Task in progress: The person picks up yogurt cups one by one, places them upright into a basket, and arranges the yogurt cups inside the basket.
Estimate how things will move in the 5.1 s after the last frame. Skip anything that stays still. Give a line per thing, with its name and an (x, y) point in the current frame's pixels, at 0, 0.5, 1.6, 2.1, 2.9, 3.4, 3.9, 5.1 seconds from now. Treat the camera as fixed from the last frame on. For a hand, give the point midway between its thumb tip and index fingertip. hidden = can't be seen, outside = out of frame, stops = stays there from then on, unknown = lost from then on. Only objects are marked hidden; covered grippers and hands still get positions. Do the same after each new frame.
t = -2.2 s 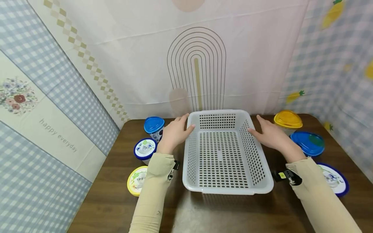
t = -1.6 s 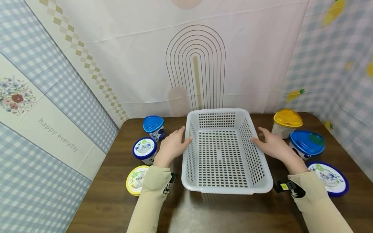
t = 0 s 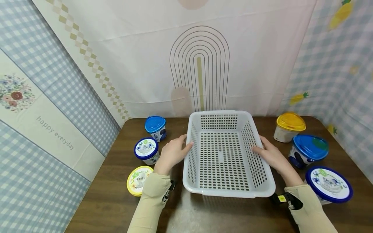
left hand: (191, 139) (188, 139) (166, 139) (159, 144) (143, 156) (136, 162) (135, 169) (138, 180)

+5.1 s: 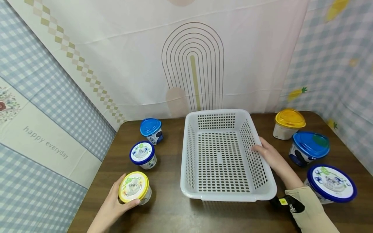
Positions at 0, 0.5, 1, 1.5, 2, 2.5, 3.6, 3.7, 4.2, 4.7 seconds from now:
yogurt cup with yellow-rimmed white lid: (135, 189) (136, 189) (135, 189) (134, 189) (130, 187) (122, 181) (108, 162) (106, 159) (109, 148) (124, 137)
left hand: (134, 186) (134, 187) (135, 187) (134, 187) (129, 185) (121, 180) (106, 160) (104, 157) (109, 146) (124, 135)

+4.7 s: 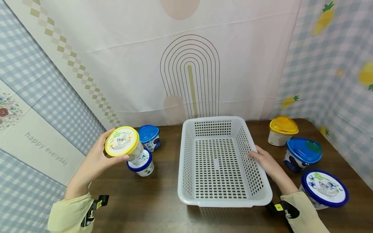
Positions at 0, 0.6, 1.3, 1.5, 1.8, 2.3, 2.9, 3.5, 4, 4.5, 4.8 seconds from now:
yogurt cup with yellow-rimmed white lid: (124, 144) (140, 137) (158, 128) (163, 125) (174, 121) (191, 116) (212, 116) (224, 117) (226, 117) (230, 119) (229, 122)
left hand: (122, 142) (139, 134) (158, 126) (164, 123) (175, 119) (193, 114) (214, 114) (225, 114) (226, 113) (229, 116) (229, 118)

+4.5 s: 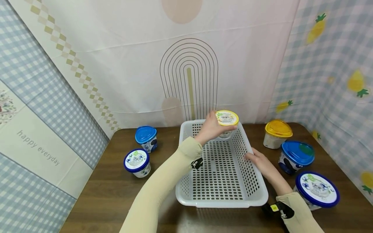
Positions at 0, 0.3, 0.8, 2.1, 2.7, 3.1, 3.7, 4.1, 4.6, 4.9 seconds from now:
yogurt cup with yellow-rimmed white lid: (226, 122) (226, 124) (226, 128) (229, 133) (229, 134) stops
left hand: (226, 118) (226, 120) (225, 124) (228, 129) (228, 130) (228, 131) (227, 132) stops

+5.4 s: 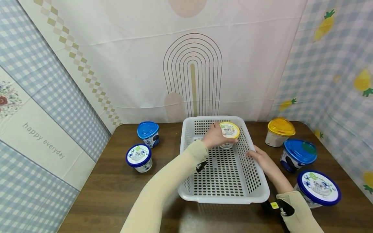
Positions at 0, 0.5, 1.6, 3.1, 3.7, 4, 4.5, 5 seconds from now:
left hand: (228, 131) (227, 128) (225, 119) (175, 106) (144, 118) (127, 126) (117, 141) (121, 148)

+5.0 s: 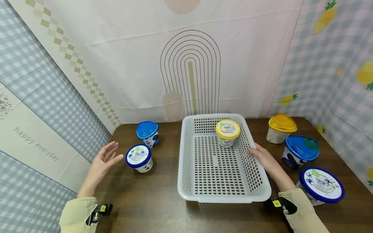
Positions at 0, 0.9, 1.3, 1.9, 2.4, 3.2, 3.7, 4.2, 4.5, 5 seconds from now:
small yogurt cup with blue-rimmed white lid: (139, 158) (139, 158) (139, 158) (141, 157) (142, 158) (145, 157) (148, 158) (150, 158) (149, 158) hidden
left hand: (120, 148) (127, 155) (129, 156) (133, 154) (136, 154) (143, 151) (147, 152) stops

